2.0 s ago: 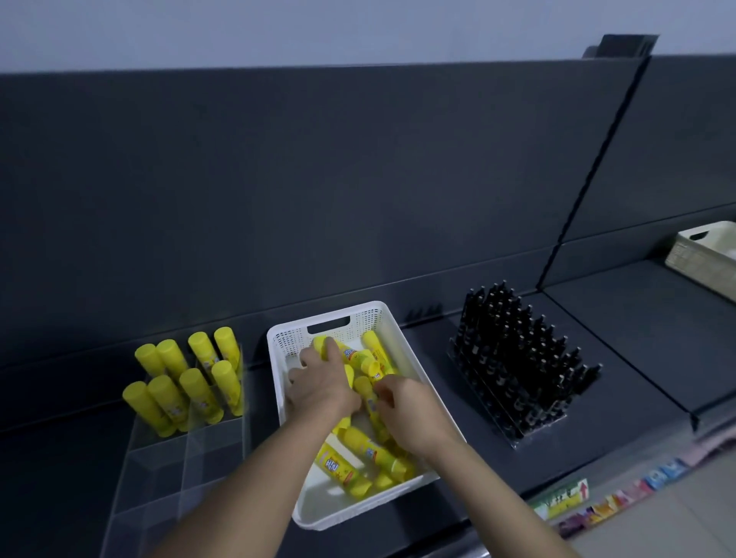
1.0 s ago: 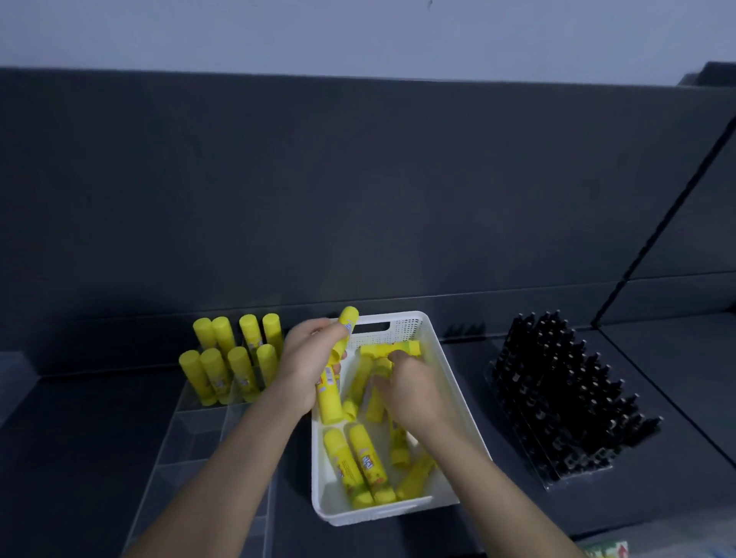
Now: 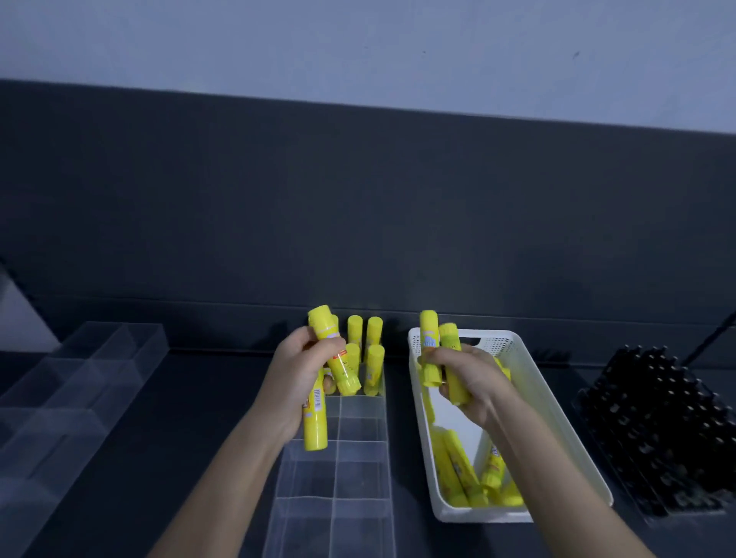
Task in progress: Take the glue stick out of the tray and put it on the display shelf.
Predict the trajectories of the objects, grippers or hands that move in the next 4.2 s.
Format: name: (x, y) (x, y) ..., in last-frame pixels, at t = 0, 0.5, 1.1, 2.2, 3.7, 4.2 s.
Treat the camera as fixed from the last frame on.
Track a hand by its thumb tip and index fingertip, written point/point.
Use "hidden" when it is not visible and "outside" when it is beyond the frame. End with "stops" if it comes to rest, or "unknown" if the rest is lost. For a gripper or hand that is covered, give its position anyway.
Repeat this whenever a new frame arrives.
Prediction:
yellow glue stick: (336, 352) (306, 376) (309, 403) stops
yellow glue stick: (315, 412) (247, 448) hidden (250, 447) (296, 379) (311, 371)
yellow glue stick: (430, 346) (351, 371) (338, 386) (328, 407) stops
yellow glue stick: (454, 362) (371, 381) (357, 374) (344, 372) (355, 403) (350, 406)
left hand: (344, 341)/(345, 347) (305, 387)/(299, 378) (307, 407)/(305, 390) (299, 380)/(298, 362) (290, 351)/(282, 349) (299, 344)/(296, 334)
right hand: (422, 358)/(425, 355) (336, 381)/(345, 369) (323, 380)/(331, 372) (322, 400)/(326, 378) (351, 407)/(345, 375) (348, 405)/(348, 363)

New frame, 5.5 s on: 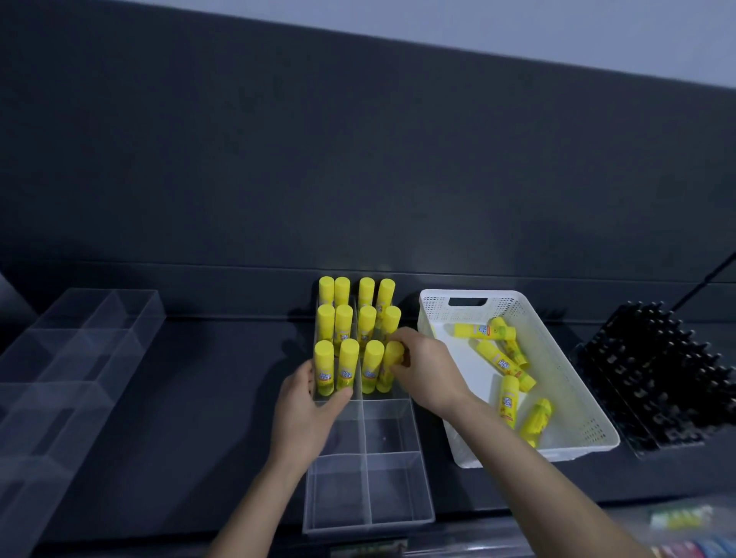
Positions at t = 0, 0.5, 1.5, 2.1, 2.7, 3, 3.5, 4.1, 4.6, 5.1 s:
yellow glue stick: hidden hidden hidden (527, 360) (496, 371) (493, 376) (409, 393) (326, 404) (317, 419) (313, 425)
yellow glue stick: hidden hidden hidden (470, 349) (435, 375) (433, 390) (352, 405) (301, 393) (296, 400) (289, 389)
yellow glue stick: hidden hidden hidden hidden hidden (505, 363) (455, 388) (351, 396) (347, 416) (345, 417)
yellow glue stick: hidden hidden hidden hidden hidden (515, 377) (469, 394) (387, 401) (374, 394) (372, 392)
left hand: (351, 390)/(335, 359) (348, 390)/(340, 370) (524, 419)/(506, 396) (503, 376)/(478, 359) (474, 356)/(451, 354) (448, 348)/(443, 345) (385, 378)/(385, 372) (334, 413)/(324, 397) (328, 413)/(317, 401) (323, 398)/(313, 395)
right hand: (399, 359)/(387, 342) (462, 372)/(460, 347) (568, 379)/(548, 357) (529, 385)/(513, 367) (459, 401)/(455, 376) (482, 353)/(484, 347) (432, 362)/(438, 359) (350, 388)/(358, 368) (348, 411)/(350, 382) (347, 409)/(348, 386)

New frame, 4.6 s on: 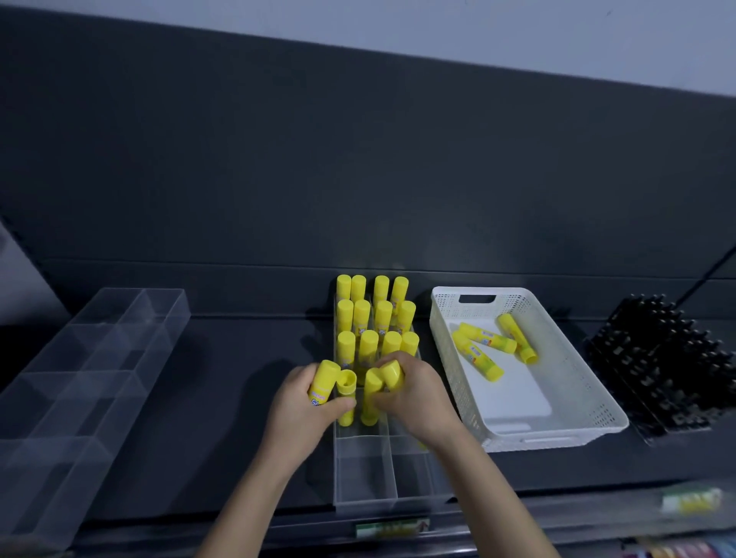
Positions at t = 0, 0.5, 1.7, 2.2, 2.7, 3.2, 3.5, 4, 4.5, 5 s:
yellow glue stick: (322, 385) (316, 374) (297, 404) (304, 400) (302, 385) (332, 390) (342, 396) (381, 385) (429, 381) (419, 397)
yellow glue stick: (394, 380) (393, 377) hidden (378, 374) (448, 383) (432, 381) (402, 392) (398, 402) stops
left hand: (351, 398)/(342, 386) (348, 381)/(340, 378) (308, 378)/(316, 383) (323, 375)/(324, 379) (314, 357)/(321, 361) (346, 358)/(357, 354) (358, 367)/(364, 354) (393, 369)/(393, 350) (439, 383)/(442, 363) (428, 398)/(425, 374)
right hand: (371, 396)/(372, 368) (370, 394)/(370, 371) (355, 384)/(346, 358) (373, 388)/(367, 366) (411, 338)/(424, 351) (417, 366)/(418, 353) (394, 395)/(399, 373) (406, 393)/(395, 359) (484, 375)/(466, 368) (477, 380)/(465, 382)

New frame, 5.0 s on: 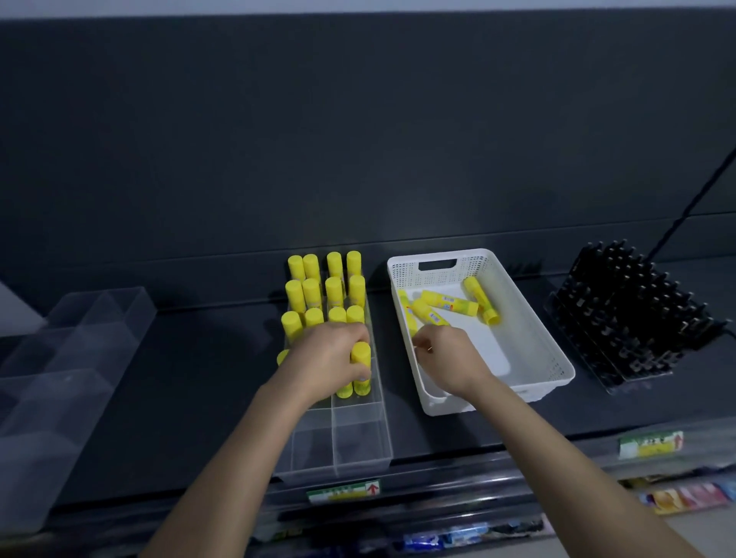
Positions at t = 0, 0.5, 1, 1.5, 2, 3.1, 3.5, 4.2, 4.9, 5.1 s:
yellow glue stick: hidden hidden hidden hidden (438, 257) (371, 362) (158, 492) (212, 495) (240, 493) (234, 502)
yellow glue stick: hidden hidden hidden hidden (395, 264) (315, 311) (221, 376) (276, 381) (282, 391) (281, 395)
yellow glue stick: hidden hidden hidden hidden (440, 289) (411, 299) (325, 377) (316, 399) (315, 420) (313, 422)
yellow glue stick: hidden hidden hidden hidden hidden (447, 371) (339, 448) (339, 441) (328, 416) (324, 416)
left hand: (371, 369)/(367, 346) (428, 317)/(423, 307) (458, 314)/(418, 296) (443, 312)/(429, 301) (419, 280)/(415, 271) (361, 348)/(343, 328) (245, 414)/(227, 408) (276, 412)/(262, 397) (297, 426)/(284, 387) (299, 422)/(285, 384)
right hand: (426, 346)/(417, 349) (465, 319)/(453, 319) (518, 307)/(501, 290) (522, 306)/(506, 291) (461, 295)/(455, 285) (399, 299)/(402, 305) (310, 384)/(318, 377) (308, 403)/(316, 390) (313, 423)/(313, 403) (309, 425)/(313, 402)

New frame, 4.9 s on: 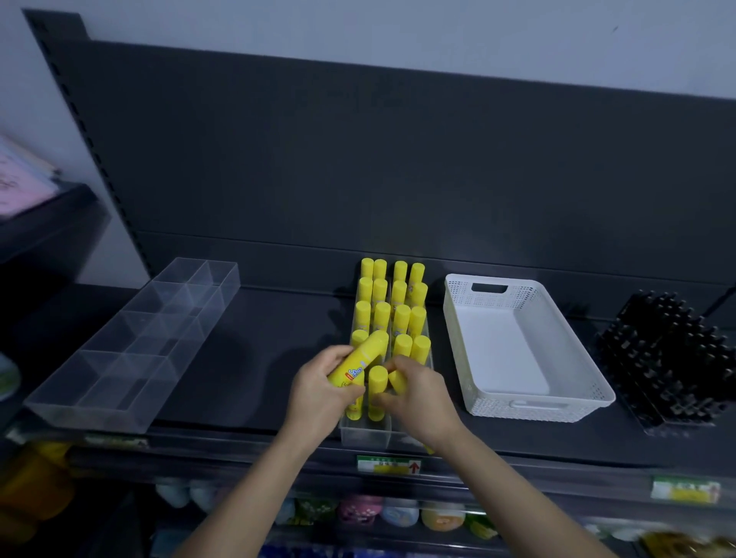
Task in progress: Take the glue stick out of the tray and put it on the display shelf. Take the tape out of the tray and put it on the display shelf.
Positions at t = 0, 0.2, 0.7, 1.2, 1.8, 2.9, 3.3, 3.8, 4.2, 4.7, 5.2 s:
yellow glue stick: (359, 359) (359, 361) (340, 347) (334, 333) (366, 333) (417, 335) (448, 344) (421, 397) stops
yellow glue stick: (399, 383) (395, 383) (397, 377) (426, 390) (408, 385) (400, 395) stops
left hand: (365, 392)/(363, 354) (368, 388)/(366, 351) (357, 361)/(354, 357) (341, 333)/(345, 352) (369, 333)/(379, 338) (427, 345)/(421, 324) (441, 354)/(447, 331) (365, 365)/(365, 349) (343, 396)/(346, 375) (353, 340)/(353, 322) (481, 327)/(468, 319)
right hand: (376, 393)/(379, 377) (372, 395)/(378, 377) (372, 387)/(374, 375) (404, 368)/(402, 354) (401, 372)/(401, 356) (426, 361)/(415, 348) (443, 333)/(449, 329) (416, 393)/(413, 380) (448, 408)/(434, 413) (472, 398)/(468, 367) (591, 360)/(583, 338)

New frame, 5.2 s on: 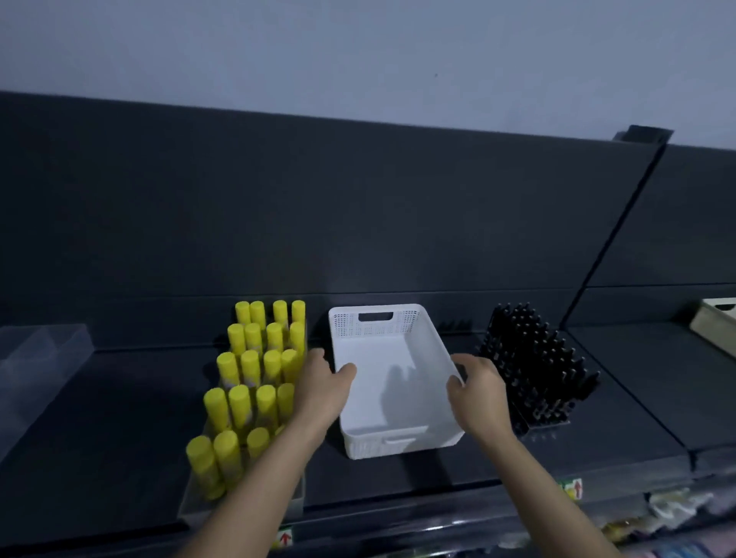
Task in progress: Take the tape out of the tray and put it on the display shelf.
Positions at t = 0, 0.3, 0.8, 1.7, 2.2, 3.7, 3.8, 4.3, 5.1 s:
white plastic tray: (393, 381) (394, 378) (411, 348) outside outside outside outside outside outside
cream tray of tape rolls: (718, 323) (718, 323) (718, 323) (718, 323) (718, 323) (718, 323) (718, 323) (718, 323) outside
left hand: (349, 363)/(338, 356) (352, 382)/(353, 369) (351, 348)/(370, 327) outside outside outside outside outside outside
right hand: (457, 380)/(451, 358) (447, 378)/(435, 361) (470, 366)/(455, 336) outside outside outside outside outside outside

